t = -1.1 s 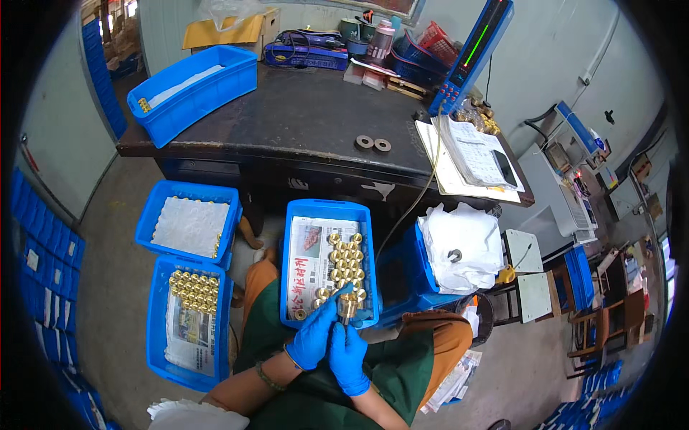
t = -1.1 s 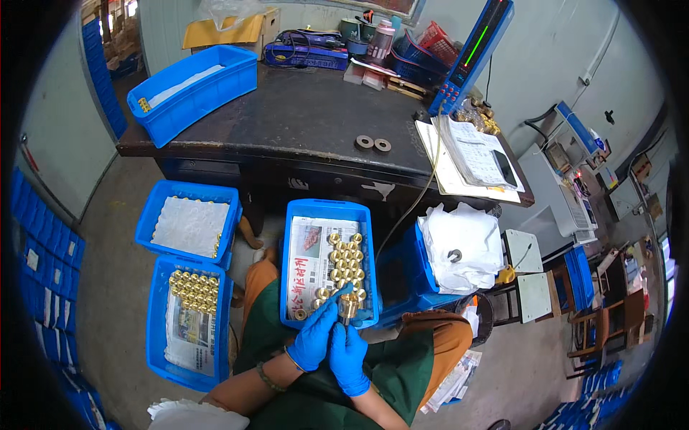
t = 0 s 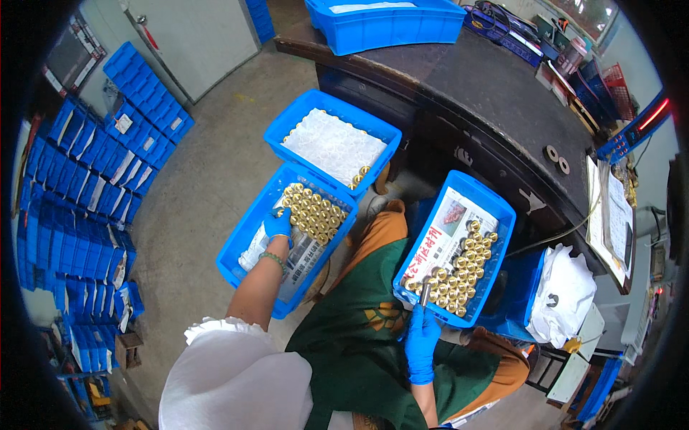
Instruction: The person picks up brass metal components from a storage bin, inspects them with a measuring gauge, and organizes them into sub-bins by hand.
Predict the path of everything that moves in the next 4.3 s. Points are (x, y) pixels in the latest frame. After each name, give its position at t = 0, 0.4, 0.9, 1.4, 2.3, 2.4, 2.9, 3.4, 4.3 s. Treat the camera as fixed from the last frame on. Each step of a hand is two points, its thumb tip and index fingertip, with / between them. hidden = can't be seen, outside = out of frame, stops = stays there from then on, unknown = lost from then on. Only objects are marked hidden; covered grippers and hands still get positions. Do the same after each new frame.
metal plug gauge probe: (425, 293) (426, 294) (440, 300) (437, 301) (449, 308) (450, 308) (445, 305) (433, 292) (427, 292)
brass fitting: hidden hidden (456, 252) (453, 286) (471, 300) (472, 300) (459, 292) (372, 159) (380, 160)
left hand: (286, 207)/(279, 208) (353, 213)/(347, 194) (456, 260)/(450, 255) (447, 293)/(453, 281) (460, 309)/(469, 290) (458, 310)/(468, 288) (437, 289)/(451, 279) (382, 164)/(380, 154) (461, 209)/(466, 202)
right hand: (417, 310)/(409, 314) (418, 308)/(412, 311) (430, 313)/(420, 318) (427, 309)/(430, 311) (438, 316)/(433, 315) (437, 314)/(434, 314) (435, 309)/(433, 308) (423, 306)/(414, 313) (421, 304)/(415, 306)

